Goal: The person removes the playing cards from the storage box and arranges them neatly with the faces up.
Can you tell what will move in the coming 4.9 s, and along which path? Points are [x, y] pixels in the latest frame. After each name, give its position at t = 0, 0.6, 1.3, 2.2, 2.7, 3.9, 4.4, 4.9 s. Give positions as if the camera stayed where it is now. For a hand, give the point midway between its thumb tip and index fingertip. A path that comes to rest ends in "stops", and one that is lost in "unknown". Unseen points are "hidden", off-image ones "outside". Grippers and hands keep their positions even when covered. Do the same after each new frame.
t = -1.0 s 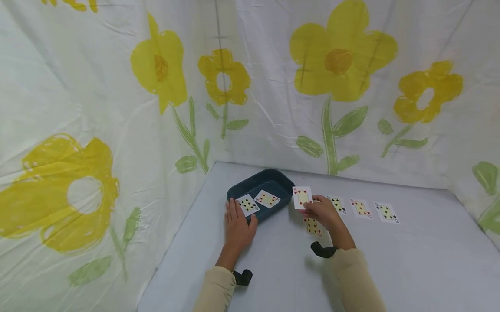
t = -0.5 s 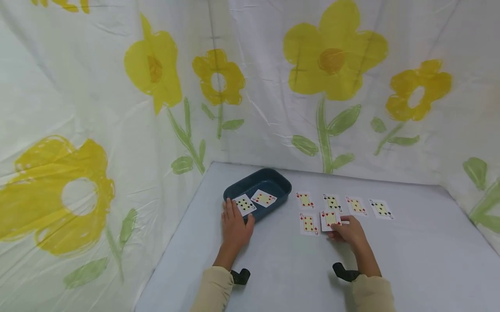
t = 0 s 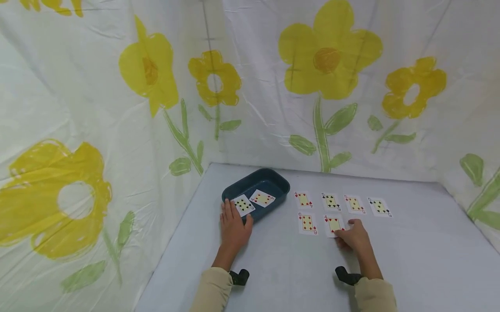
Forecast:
red diamonds playing card: [263, 198] [263, 198] [263, 198] [263, 198] [257, 197] [262, 188] [312, 190] [350, 219]
right hand: [341, 229] [345, 228] [324, 203] [263, 185] [260, 197] [267, 188] [317, 190] [358, 218]

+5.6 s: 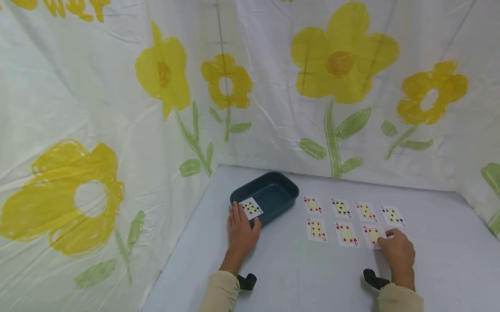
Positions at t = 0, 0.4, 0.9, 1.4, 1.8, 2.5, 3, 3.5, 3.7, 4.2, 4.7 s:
black-suit playing card: [251, 208] [251, 208] [251, 208] [251, 208] [251, 208] [249, 206] [250, 206] [251, 204] [252, 204] [252, 202] [286, 189]
right hand: [382, 240] [384, 243] [363, 226] [293, 186] [263, 196] [252, 211] [254, 211] [257, 208] [256, 208] [257, 200] [286, 191]

